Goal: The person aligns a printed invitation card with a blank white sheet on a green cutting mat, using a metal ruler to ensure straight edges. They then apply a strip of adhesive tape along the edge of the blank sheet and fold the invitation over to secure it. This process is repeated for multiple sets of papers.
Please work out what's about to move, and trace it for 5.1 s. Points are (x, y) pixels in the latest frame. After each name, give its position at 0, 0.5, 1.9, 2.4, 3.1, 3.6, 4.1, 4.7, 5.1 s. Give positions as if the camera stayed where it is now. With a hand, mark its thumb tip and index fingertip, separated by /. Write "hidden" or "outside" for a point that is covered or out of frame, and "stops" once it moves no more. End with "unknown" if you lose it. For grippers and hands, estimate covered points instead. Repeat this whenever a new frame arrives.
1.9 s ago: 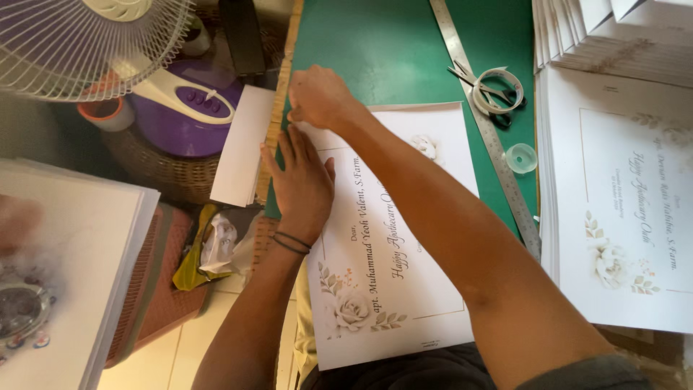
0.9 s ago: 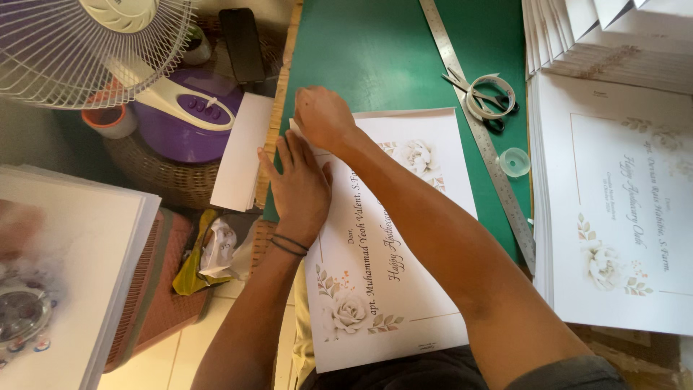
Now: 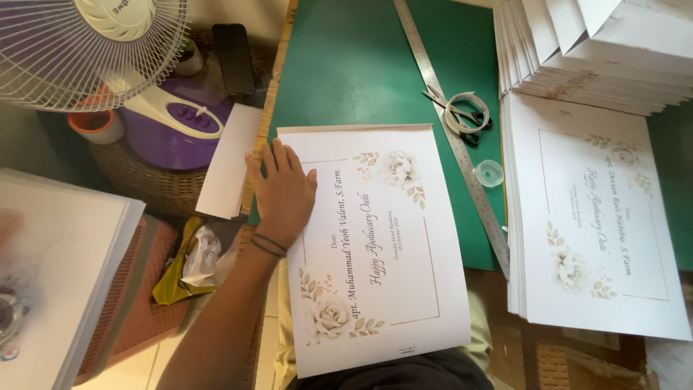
floral printed invitation sheet: (371, 247) (366, 252) (368, 247) (364, 198) (350, 168) (346, 170) (341, 172) (350, 162) (351, 162)
long metal ruler: (450, 132) (450, 132) (450, 132) (450, 151) (398, 133) (375, 157) (363, 162) (373, 146) (376, 144)
black-handled scissors: (457, 113) (457, 113) (457, 113) (457, 113) (457, 113) (401, 105) (443, 105) stops
left hand: (313, 170)/(284, 146) (310, 166)/(288, 155) (369, 329)/(366, 251) (358, 314)/(367, 235) (359, 127)/(334, 88) (363, 76)/(363, 65) (353, 91)/(334, 59) stops
right hand: (510, 175)/(519, 159) (521, 185)/(537, 153) (423, 256)/(421, 226) (481, 274)/(476, 230) (392, 297)/(398, 241) (382, 108)/(379, 95) (410, 203)/(406, 164) (382, 256)/(389, 220) (389, 254)/(393, 220)

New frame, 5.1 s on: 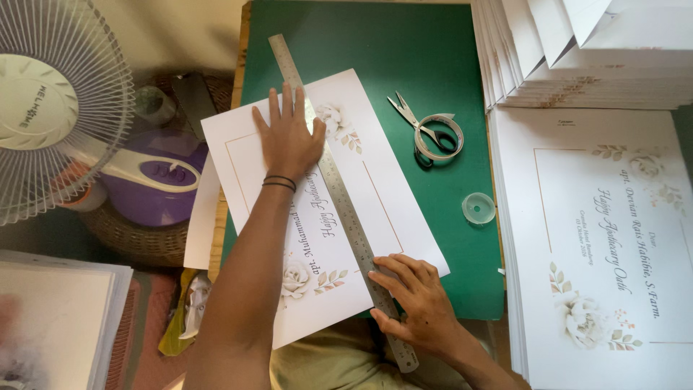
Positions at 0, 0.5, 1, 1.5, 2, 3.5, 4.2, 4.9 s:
floral printed invitation sheet: (323, 208) (316, 202) (319, 200) (316, 202) (319, 204) (327, 204) (298, 214) (296, 208)
long metal ruler: (340, 198) (337, 191) (337, 187) (336, 188) (342, 188) (384, 199) (339, 178) (334, 193)
left hand: (319, 122)/(297, 88) (317, 121)/(296, 87) (320, 118)/(298, 84) (343, 201)/(310, 120) (345, 207)/(311, 125) (312, 165)/(288, 135) (355, 220)/(331, 157) (359, 249)/(325, 168)
right hand: (373, 314)/(373, 276) (369, 314)/(384, 260) (371, 310)/(379, 267) (377, 309)/(382, 265) (493, 226)/(422, 228) (496, 321)/(457, 275) (405, 280)/(410, 258) (321, 104)/(317, 104)

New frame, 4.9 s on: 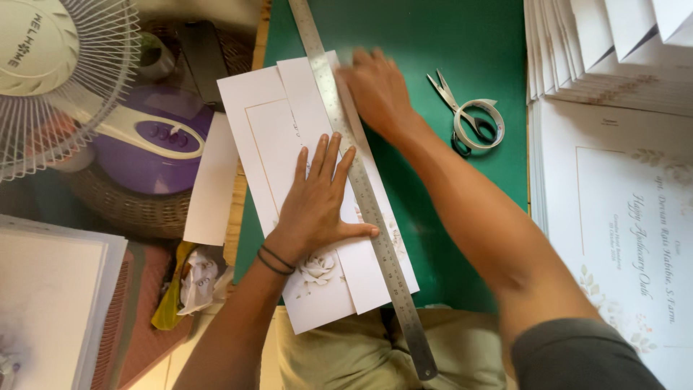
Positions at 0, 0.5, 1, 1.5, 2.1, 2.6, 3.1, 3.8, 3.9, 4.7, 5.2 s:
floral printed invitation sheet: (317, 192) (319, 195) (318, 190) (420, 286) (328, 234) (330, 201) (328, 204) (332, 202) (331, 201) (331, 195) (336, 193)
long metal ruler: (357, 179) (361, 181) (402, 181) (417, 176) (420, 178) (386, 178) (364, 191) (367, 185) (366, 184) (366, 174) (374, 175)
left hand: (382, 240)/(350, 151) (381, 239)/(344, 147) (430, 293)/(398, 196) outside (295, 149)/(266, 113) (315, 118)/(285, 83) (354, 119)/(326, 71) (356, 115)/(329, 70) (356, 115)/(329, 71) (358, 108)/(329, 66) (378, 201)/(349, 106)
right hand: (347, 79)/(342, 78) (419, 262)/(410, 249) (403, 373)/(397, 349) (513, 321)/(455, 294) (473, 319)/(483, 267) (435, 340)/(424, 274) (400, 312)/(408, 281) (402, 307)/(408, 269) (402, 307)/(408, 269) (401, 308)/(414, 265) (407, 330)/(419, 270)

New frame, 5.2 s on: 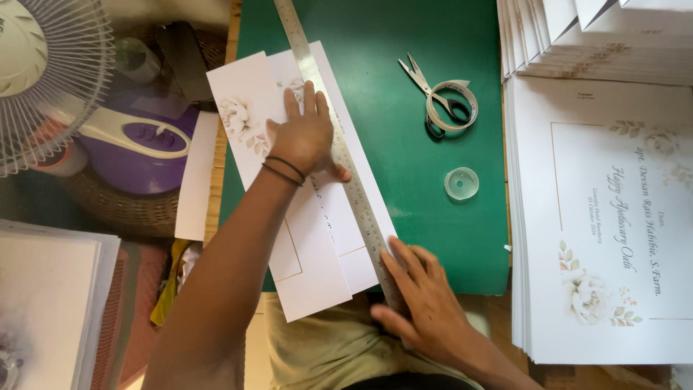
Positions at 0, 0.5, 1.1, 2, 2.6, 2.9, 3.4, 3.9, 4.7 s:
long metal ruler: (342, 160) (341, 167) (340, 172) (341, 167) (355, 168) (340, 160) (334, 178) (332, 172) (362, 185)
small clear round plastic cap: (461, 183) (461, 183) (461, 183) (461, 183) (461, 183) (461, 183) (402, 235) (302, 30) (481, 189)
left hand: (349, 186)/(316, 94) (344, 190)/(314, 106) (341, 189)/(310, 101) (352, 177)/(305, 101) (359, 183)/(352, 125) (360, 187)/(339, 108) (357, 215)/(337, 137) (357, 218)/(320, 139) (375, 215)/(348, 144)
right hand: (375, 309)/(386, 251) (422, 287)/(416, 248) (385, 157)/(361, 151) (411, 328)/(392, 310) (405, 314)/(400, 254) (396, 317)/(390, 260) (417, 258)/(397, 240) (303, 40)/(299, 43) (425, 288)/(417, 267)

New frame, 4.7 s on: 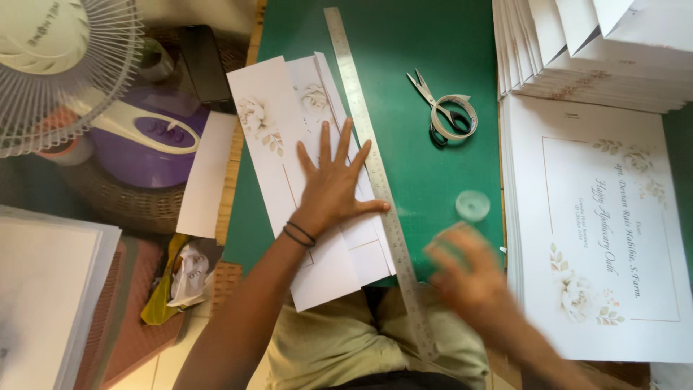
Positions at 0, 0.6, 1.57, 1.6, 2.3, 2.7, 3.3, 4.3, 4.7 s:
floral printed invitation sheet: (312, 179) (352, 206) (676, 240) (676, 240) (676, 240) (676, 240) (676, 240) hidden hidden
floral printed invitation sheet: (606, 225) (606, 225) (606, 225) (606, 225) (597, 225) (629, 229) outside (243, 284) (237, 262)
long metal ruler: (379, 184) (412, 158) stops
roll of white tape: (454, 118) (454, 118) (454, 118) (454, 118) (454, 118) (454, 118) (454, 118) (377, 184) (420, 200)
left hand: (388, 214)/(365, 147) (387, 318)/(395, 261) (334, 244)/(303, 190) (334, 243)/(303, 190) (332, 244)/(307, 191) (332, 247)/(307, 194) (392, 330)/(394, 260) (119, 273)/(116, 270) (114, 272)/(93, 266)
right hand: (437, 281)/(431, 260) (394, 306)/(391, 333) (543, 360)/(532, 323) (539, 360)/(524, 318) (545, 357)/(531, 330) (562, 347)/(553, 315) (537, 346)/(536, 337) (392, 217)/(394, 207) (434, 227)/(423, 213)

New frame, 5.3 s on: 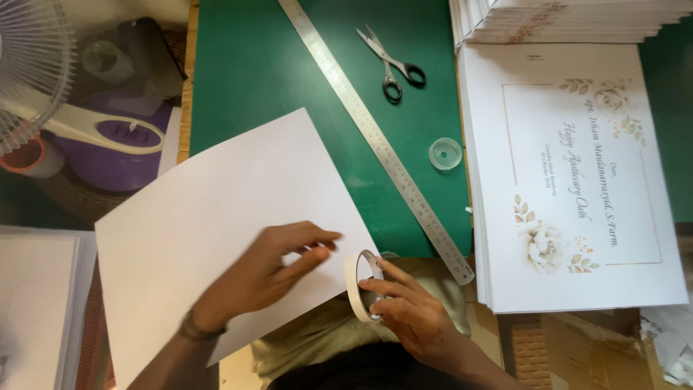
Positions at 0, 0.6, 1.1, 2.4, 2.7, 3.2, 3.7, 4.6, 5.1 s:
floral printed invitation sheet: (233, 238) (248, 238) (254, 231) (247, 237) stops
roll of white tape: (365, 286) (393, 296) (394, 297) (400, 291) (386, 296) (385, 297) (385, 292) (398, 286) (407, 283)
left hand: (326, 253)/(338, 239) (291, 104)/(289, 105) (302, 109)/(298, 110) (299, 109)/(287, 97) (298, 109)/(286, 97) (298, 109)/(286, 97) (299, 107)/(287, 96) (303, 115)/(297, 102) (381, 279)/(385, 245)
right hand: (380, 313)/(380, 309) (395, 292)/(394, 279) (392, 293)/(390, 287) (400, 286)/(399, 284) (390, 294)/(386, 288) (386, 296)/(384, 292) (384, 294)/(384, 290) (382, 291)/(379, 271) (396, 286)/(391, 261)

